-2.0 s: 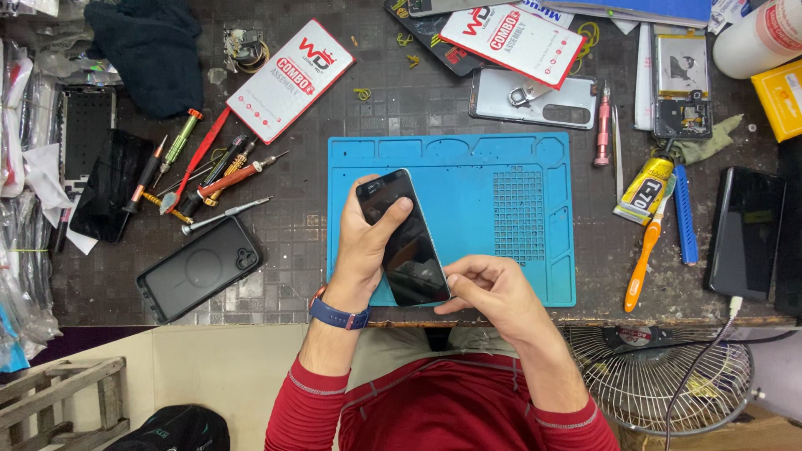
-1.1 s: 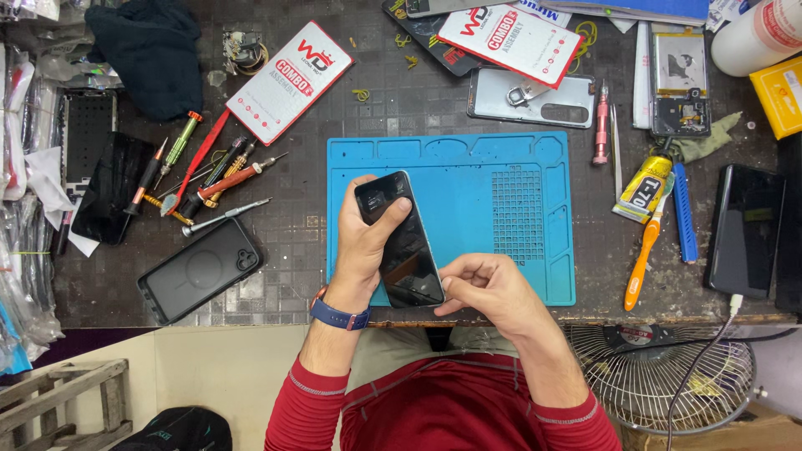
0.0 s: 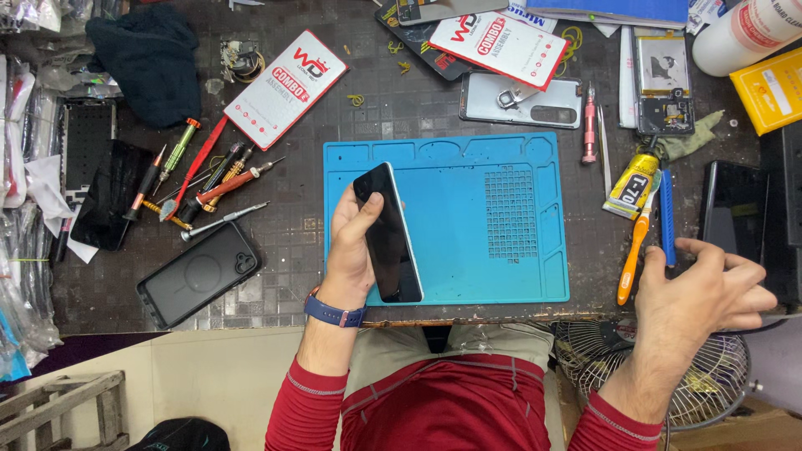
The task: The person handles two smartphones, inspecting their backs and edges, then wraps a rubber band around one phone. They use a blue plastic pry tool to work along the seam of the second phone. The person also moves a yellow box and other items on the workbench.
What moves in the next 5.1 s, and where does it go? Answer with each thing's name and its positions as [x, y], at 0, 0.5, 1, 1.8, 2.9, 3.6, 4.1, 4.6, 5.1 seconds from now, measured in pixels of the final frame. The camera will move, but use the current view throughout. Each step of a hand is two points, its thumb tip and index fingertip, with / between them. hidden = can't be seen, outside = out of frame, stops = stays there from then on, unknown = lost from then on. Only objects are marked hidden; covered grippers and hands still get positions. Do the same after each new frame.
black-screen smartphone with pale frame: [388, 233] [387, 230] [380, 221] [417, 232] [410, 227] stops
blue utility knife: [668, 215] [737, 250] [672, 255] [578, 256] [570, 254] [536, 311] [556, 284] [556, 281] [561, 274]
left hand: [377, 196]/[383, 175] [376, 204]/[383, 172] [367, 195]/[381, 175] [416, 219]/[404, 194] [403, 214]/[391, 201] [405, 214]/[392, 200] [413, 212]/[393, 198] [419, 212]/[404, 201] [426, 214]/[406, 196]
right hand: [654, 266]/[673, 262] [758, 282]/[750, 288] [681, 250]/[698, 240] [560, 256]/[562, 241] [510, 254]/[522, 240] [485, 265]/[502, 259] [477, 266]/[494, 259] [472, 263]/[481, 257] [477, 260]/[488, 253]

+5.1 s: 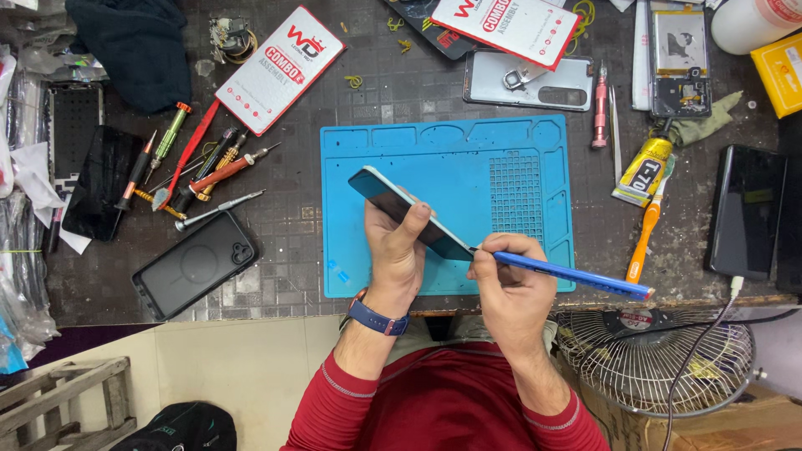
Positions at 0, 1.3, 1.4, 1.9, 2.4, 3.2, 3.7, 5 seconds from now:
blue utility knife: [568, 274] [494, 328] [504, 328] [684, 230] stops
left hand: [425, 206]/[404, 186] [434, 202]/[406, 182] [433, 203]/[406, 181] [429, 204]/[407, 176] [431, 204]/[408, 176] [434, 206]/[409, 176] [440, 207]/[405, 174] [451, 197]/[406, 174]
right hand: [478, 253]/[490, 246] [466, 253]/[475, 257] [469, 255]/[481, 257] [676, 231]/[656, 251] [723, 219]/[719, 248] [566, 238]/[563, 232] [485, 259]/[486, 249] [465, 265]/[471, 262]

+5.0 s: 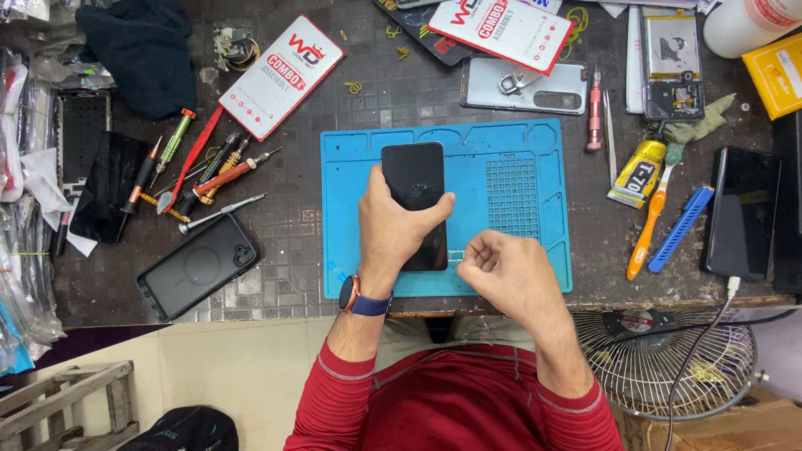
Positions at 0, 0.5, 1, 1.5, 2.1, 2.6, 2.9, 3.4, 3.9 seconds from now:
small SIM card tray: [460, 256] [503, 232] [563, 167] [558, 170] [554, 172] [552, 169] [550, 170] [545, 175] [546, 176]
right hand: [466, 264]/[471, 261] [521, 236]/[519, 237] [573, 179]/[577, 182] [566, 191]/[573, 191] [557, 195]/[567, 178] [540, 207]/[555, 185] [533, 210]/[552, 179] [533, 216]/[546, 186] [499, 234]/[506, 218]

